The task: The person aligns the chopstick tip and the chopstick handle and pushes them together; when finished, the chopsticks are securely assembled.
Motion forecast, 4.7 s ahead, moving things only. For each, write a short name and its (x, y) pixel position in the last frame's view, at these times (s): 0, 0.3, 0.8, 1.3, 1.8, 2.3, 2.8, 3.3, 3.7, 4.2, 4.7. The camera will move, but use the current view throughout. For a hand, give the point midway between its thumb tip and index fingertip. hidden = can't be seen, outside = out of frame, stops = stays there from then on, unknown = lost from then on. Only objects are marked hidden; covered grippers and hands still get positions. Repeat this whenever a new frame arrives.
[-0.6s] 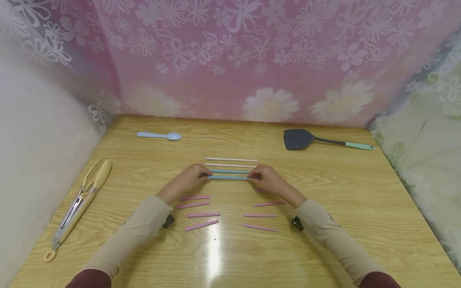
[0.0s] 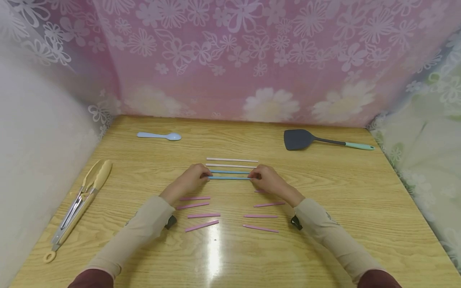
pink chopstick handle: (195, 198) (195, 198) (195, 198) (195, 198) (195, 198) (197, 198) (199, 196) (212, 187) (218, 187) stops
pink chopstick tip: (263, 192) (263, 192) (263, 192) (263, 192) (263, 192) (266, 191) (267, 189) (254, 189) (246, 189) stops
left hand: (216, 179) (215, 179) (215, 179) (210, 179) (204, 194) (202, 197) (204, 195) (218, 188) (223, 188) stops
right hand: (255, 180) (255, 180) (255, 179) (260, 181) (268, 189) (272, 191) (272, 190) (256, 190) (249, 190) stops

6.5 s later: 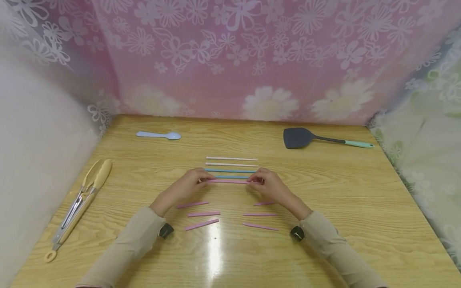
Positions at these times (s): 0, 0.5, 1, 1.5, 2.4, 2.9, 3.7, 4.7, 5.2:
pink chopstick handle: (193, 204) (193, 204) (193, 204) (193, 204) (193, 204) (193, 204) (195, 204) (212, 198) (215, 196)
pink chopstick tip: (266, 203) (266, 203) (266, 203) (266, 203) (266, 203) (266, 203) (268, 203) (244, 198) (244, 198)
left hand: (218, 182) (215, 185) (215, 185) (216, 184) (212, 184) (205, 192) (202, 205) (218, 198) (222, 197)
right hand: (252, 184) (252, 185) (252, 185) (252, 185) (255, 184) (265, 195) (276, 203) (253, 200) (254, 199)

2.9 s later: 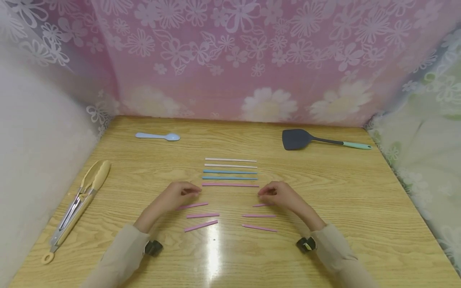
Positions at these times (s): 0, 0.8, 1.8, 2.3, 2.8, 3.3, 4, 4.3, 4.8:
pink chopstick handle: (193, 206) (194, 206) (211, 199) (214, 197) (216, 196) (217, 196) (219, 196) (219, 195) (221, 194)
pink chopstick tip: (263, 206) (267, 204) (244, 198) (243, 198) (244, 198) (245, 199) (244, 197) stops
left hand: (204, 193) (201, 206) (217, 199) (221, 198) (221, 197) (221, 197) (223, 196) stops
right hand: (264, 196) (275, 204) (252, 201) (253, 200) (254, 200) (254, 201) (249, 198) stops

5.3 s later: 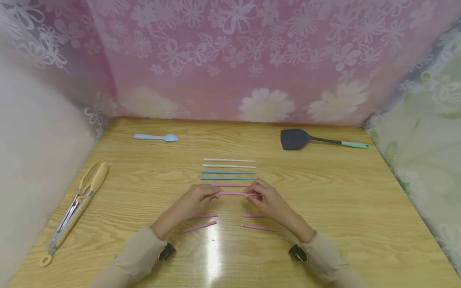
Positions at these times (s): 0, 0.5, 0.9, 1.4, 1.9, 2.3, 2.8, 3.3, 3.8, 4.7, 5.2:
pink chopstick handle: (204, 216) (204, 216) (204, 216) (204, 216) (204, 216) (204, 216) (204, 216) (204, 216) (203, 216) (213, 212) (217, 211)
pink chopstick tip: (255, 216) (255, 216) (255, 216) (255, 216) (255, 216) (255, 216) (255, 216) (255, 216) (256, 216) (250, 212) (246, 212)
left hand: (225, 194) (219, 191) (214, 193) (212, 192) (212, 192) (211, 192) (211, 196) (212, 209) (209, 216) (217, 212) (220, 212)
right hand: (249, 196) (254, 193) (252, 194) (253, 193) (253, 193) (253, 193) (259, 195) (262, 210) (263, 216) (258, 214) (254, 214)

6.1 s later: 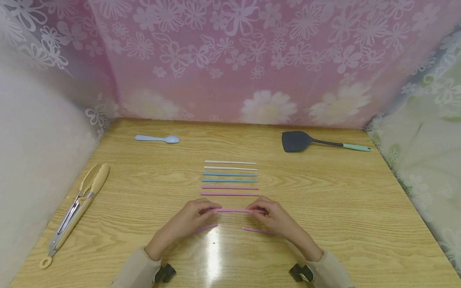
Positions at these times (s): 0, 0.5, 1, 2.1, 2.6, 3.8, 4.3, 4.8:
pink chopstick handle: (219, 210) (219, 209) (220, 207) (215, 202) stops
left hand: (224, 210) (224, 211) (224, 209) (215, 202) (214, 202) (208, 200) (215, 219) (217, 226)
right hand: (253, 213) (252, 212) (251, 210) (255, 205) (253, 203) (258, 202) (258, 224) (258, 231)

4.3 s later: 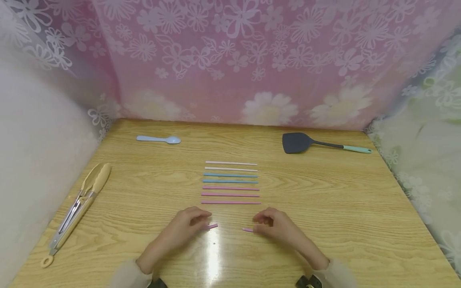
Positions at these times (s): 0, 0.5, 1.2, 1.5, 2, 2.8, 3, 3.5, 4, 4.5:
pink chopstick handle: (209, 227) (206, 229) (209, 227) (215, 225) (217, 224) (220, 223) (221, 220) (222, 220) (218, 212) (217, 211)
pink chopstick tip: (251, 230) (256, 231) (254, 229) (247, 226) (243, 225) (243, 223) (243, 221) (244, 220) (245, 213) (245, 212)
left hand: (215, 220) (217, 227) (219, 226) (223, 225) (226, 224) (226, 224) (227, 223) (228, 222) (218, 214) (213, 212)
right hand: (258, 224) (259, 232) (256, 231) (247, 227) (246, 226) (244, 225) (243, 224) (244, 222) (250, 215) (252, 213)

